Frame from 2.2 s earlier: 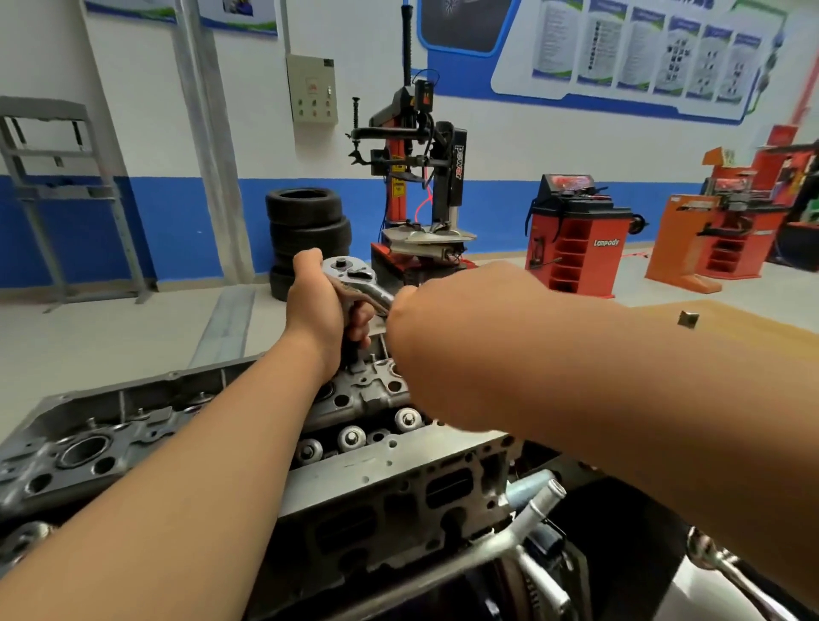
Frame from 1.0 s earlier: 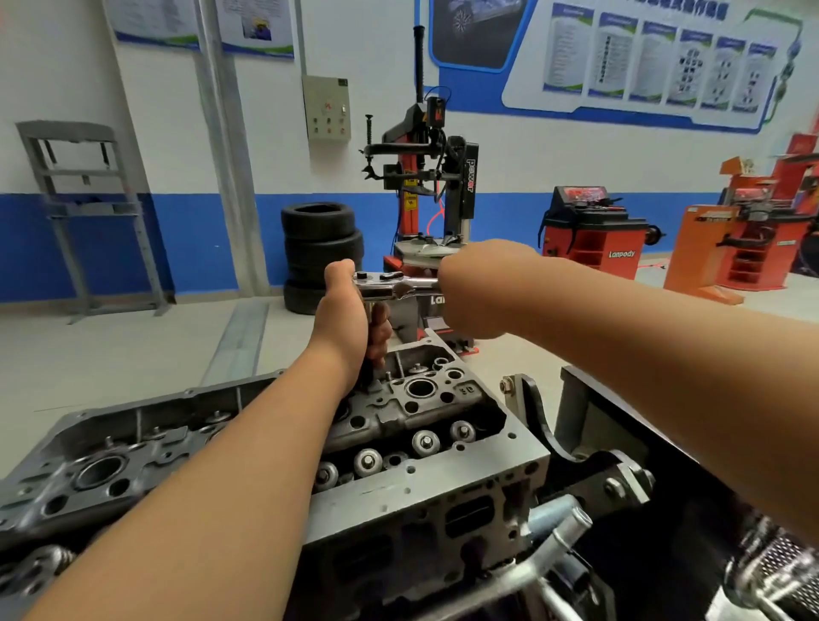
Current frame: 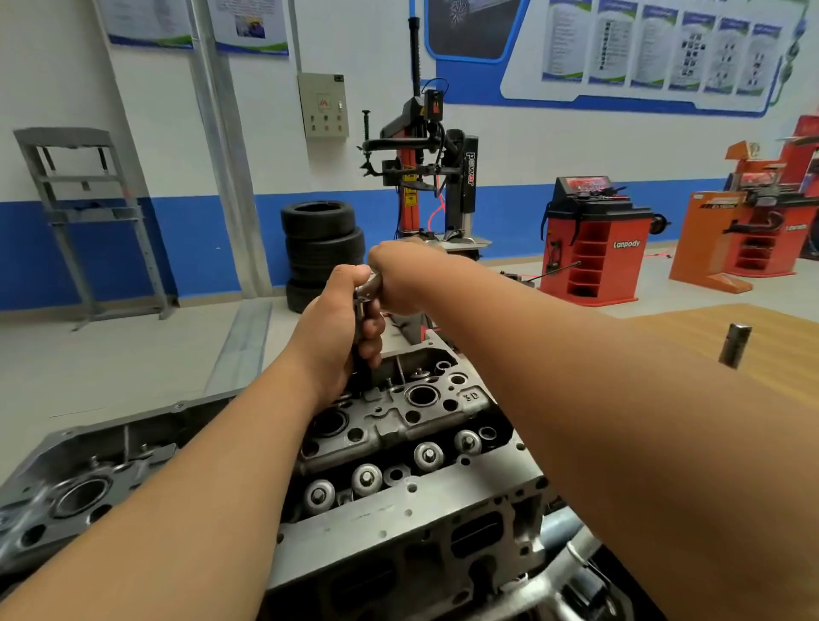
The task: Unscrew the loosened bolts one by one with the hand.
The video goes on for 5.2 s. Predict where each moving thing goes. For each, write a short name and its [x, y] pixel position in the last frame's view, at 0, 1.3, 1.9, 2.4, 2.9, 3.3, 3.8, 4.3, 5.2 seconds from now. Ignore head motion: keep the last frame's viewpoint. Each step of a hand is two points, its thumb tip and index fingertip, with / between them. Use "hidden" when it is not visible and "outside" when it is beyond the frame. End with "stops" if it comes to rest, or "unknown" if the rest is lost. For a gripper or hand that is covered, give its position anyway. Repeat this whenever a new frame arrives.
ratchet wrench with red handle and socket: [369, 288] [358, 291] [410, 310] [372, 284] [377, 285] [407, 308] [401, 288] [360, 286] [392, 291]
left hand: [369, 269]/[378, 312] [384, 270]/[385, 313] [348, 261]/[391, 315] [421, 304]/[411, 329] [395, 308]/[396, 330] [363, 304]/[382, 304] [400, 310]/[397, 328] [389, 324]/[397, 334] [375, 323]/[386, 342]
right hand: [375, 290]/[381, 281] [384, 319]/[362, 271] [400, 398]/[415, 277] [391, 287]/[388, 283] [404, 292]/[404, 287] [425, 375]/[436, 288] [440, 297]/[451, 300] [369, 293]/[368, 276] [441, 320]/[435, 295]

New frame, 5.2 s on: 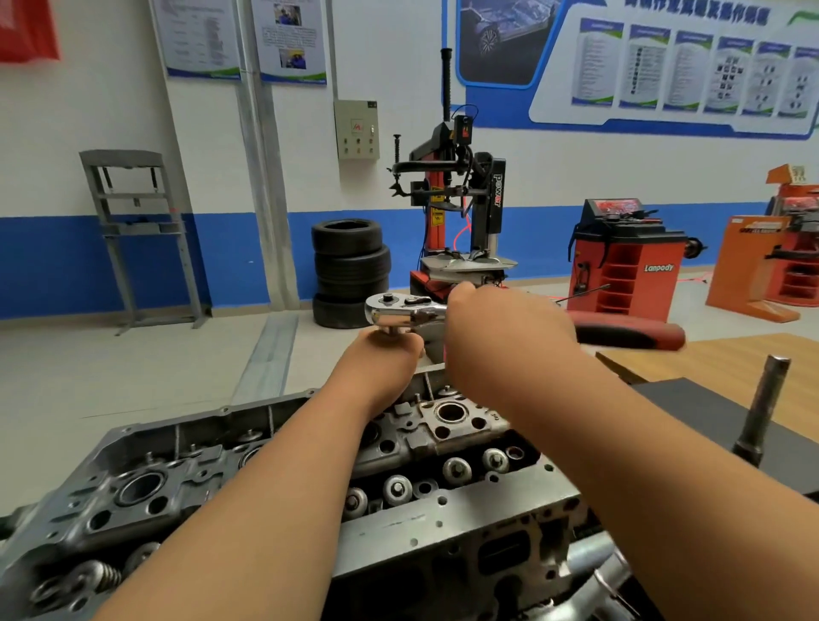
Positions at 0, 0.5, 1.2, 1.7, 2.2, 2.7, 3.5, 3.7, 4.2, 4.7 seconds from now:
ratchet wrench with red handle and socket: [425, 311] [393, 303] [426, 310] [409, 303] [392, 301] [423, 315] [388, 302] [404, 302] [421, 314] [388, 300]
left hand: [407, 340]/[416, 359] [416, 362]/[412, 352] [399, 359]/[410, 378] [423, 358]/[419, 363] [403, 366]/[424, 376] [398, 357]/[404, 364] [407, 364]/[406, 366] [402, 362]/[416, 368] [409, 352]/[416, 363] [407, 359]/[409, 367]
right hand: [471, 341]/[466, 316] [402, 311]/[405, 312] [454, 357]/[459, 318] [419, 315]/[421, 313] [401, 309]/[386, 293] [461, 365]/[449, 316] [393, 318]/[391, 311] [416, 306]/[419, 302] [451, 389]/[432, 295] [389, 314]/[380, 314]

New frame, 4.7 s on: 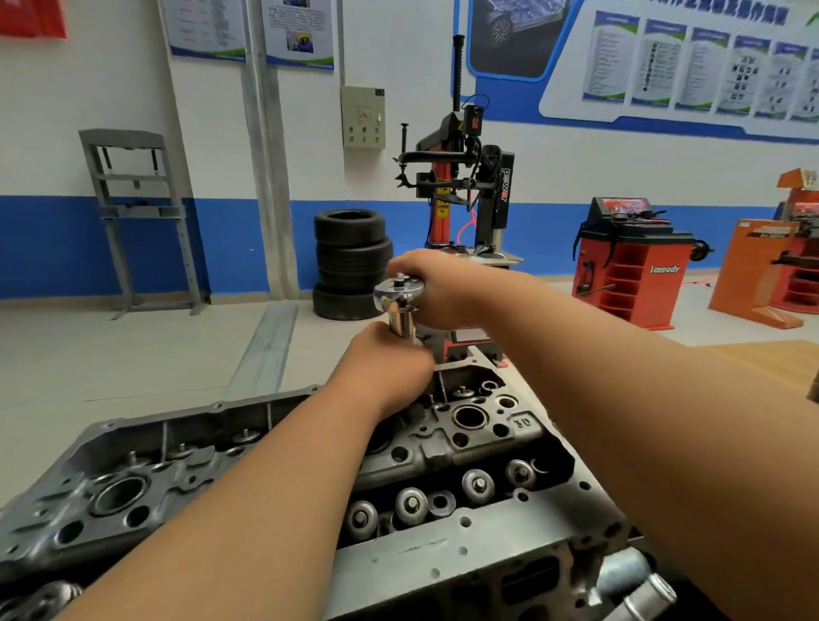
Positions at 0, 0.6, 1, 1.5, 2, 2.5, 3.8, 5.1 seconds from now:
ratchet wrench with red handle and socket: [401, 291] [441, 302] [448, 296] [405, 288] [466, 307] [456, 294] [453, 298] [450, 300]
left hand: [420, 356]/[421, 365] [410, 341]/[414, 354] [405, 344]/[413, 362] [419, 352]/[425, 367] [408, 345]/[416, 367] [435, 358]/[431, 377] [412, 346]/[416, 366] [408, 348]/[413, 367]
right hand: [401, 306]/[391, 305] [467, 366]/[468, 277] [470, 327]/[483, 308] [407, 296]/[400, 291] [508, 368]/[512, 302] [472, 297]/[493, 306] [509, 328]/[518, 319] [473, 355]/[503, 336]

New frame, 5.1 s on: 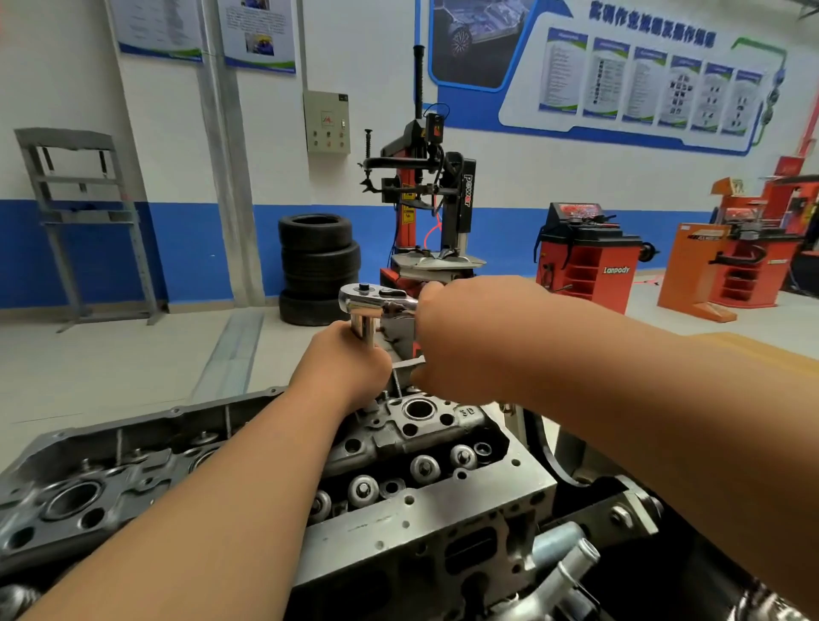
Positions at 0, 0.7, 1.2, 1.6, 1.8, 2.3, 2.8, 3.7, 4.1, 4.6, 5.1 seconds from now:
ratchet wrench with red handle and socket: [399, 302] [354, 295] [401, 309] [396, 295] [360, 292] [383, 291] [410, 302] [401, 296] [402, 309] [348, 295] [396, 292]
left hand: [364, 349]/[369, 366] [368, 352]/[378, 363] [368, 355]/[375, 372] [382, 358]/[380, 375] [385, 355]/[381, 365] [370, 357]/[391, 369] [370, 348]/[381, 363] [372, 354]/[380, 365] [367, 343]/[378, 358] [374, 359]/[372, 366] [366, 358]/[400, 372]
right hand: [418, 351]/[443, 333] [353, 306]/[339, 289] [430, 350]/[435, 300] [439, 312]/[419, 286] [367, 304]/[338, 284] [429, 304]/[412, 275] [443, 351]/[444, 282] [441, 324]/[433, 288] [419, 353]/[426, 353] [349, 323]/[317, 274] [448, 303]/[431, 280]

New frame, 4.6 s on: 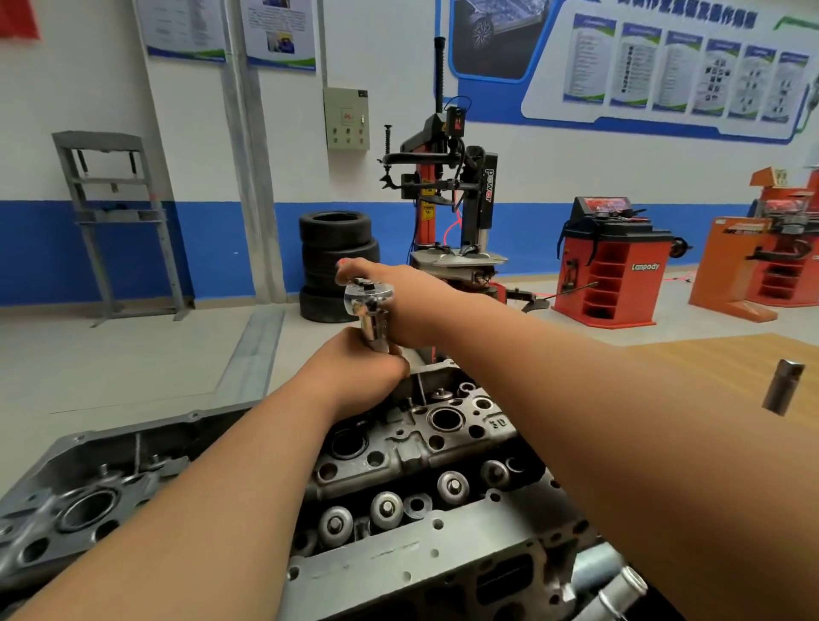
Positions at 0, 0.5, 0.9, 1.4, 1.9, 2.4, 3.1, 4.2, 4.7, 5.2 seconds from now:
ratchet wrench with red handle and socket: [370, 296] [421, 293] [435, 314] [371, 297] [431, 294] [438, 300] [405, 294] [374, 295] [430, 311] [394, 292]
left hand: [397, 363]/[395, 370] [389, 362]/[425, 378] [396, 355]/[410, 371] [396, 374]/[397, 389] [391, 366]/[405, 378] [397, 373]/[392, 391] [391, 375]/[413, 379] [389, 368]/[404, 372] [396, 370]/[408, 386] [409, 380]/[409, 387]
right hand: [371, 324]/[338, 273] [477, 304]/[458, 280] [464, 376]/[473, 333] [376, 310]/[339, 291] [483, 331]/[461, 265] [494, 338]/[482, 283] [454, 304]/[435, 276] [376, 319]/[356, 273] [441, 385]/[453, 302] [406, 297]/[408, 294]

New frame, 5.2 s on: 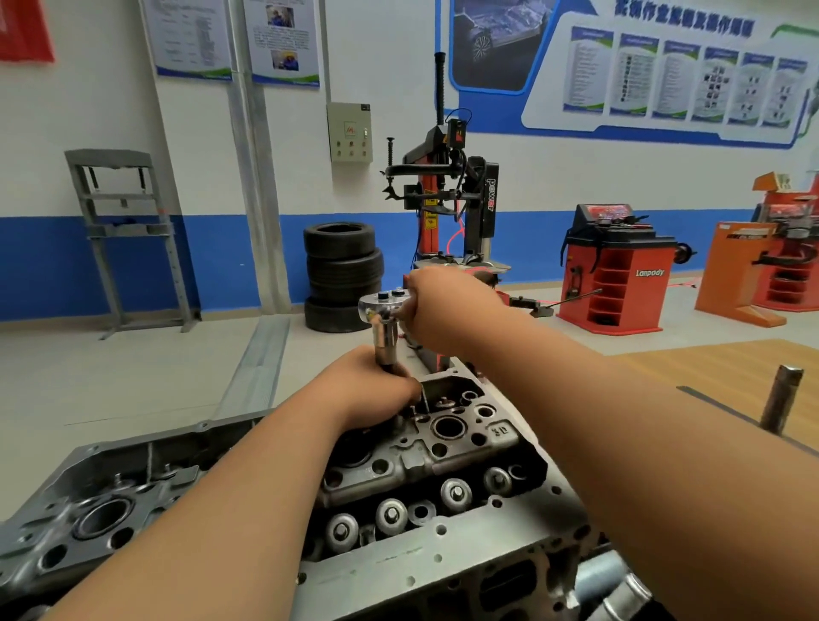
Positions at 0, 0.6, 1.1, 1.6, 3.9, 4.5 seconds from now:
ratchet wrench with red handle and socket: [397, 303] [411, 304] [434, 326] [377, 303] [420, 309] [378, 301]
left hand: [412, 389]/[412, 396] [394, 377]/[419, 384] [400, 374]/[412, 389] [407, 372]/[407, 376] [394, 370]/[397, 377] [390, 372]/[391, 381]
right hand: [409, 307]/[410, 305] [421, 327]/[430, 296] [445, 388]/[486, 386] [375, 325]/[353, 290] [444, 336]/[478, 340] [382, 321]/[358, 291]

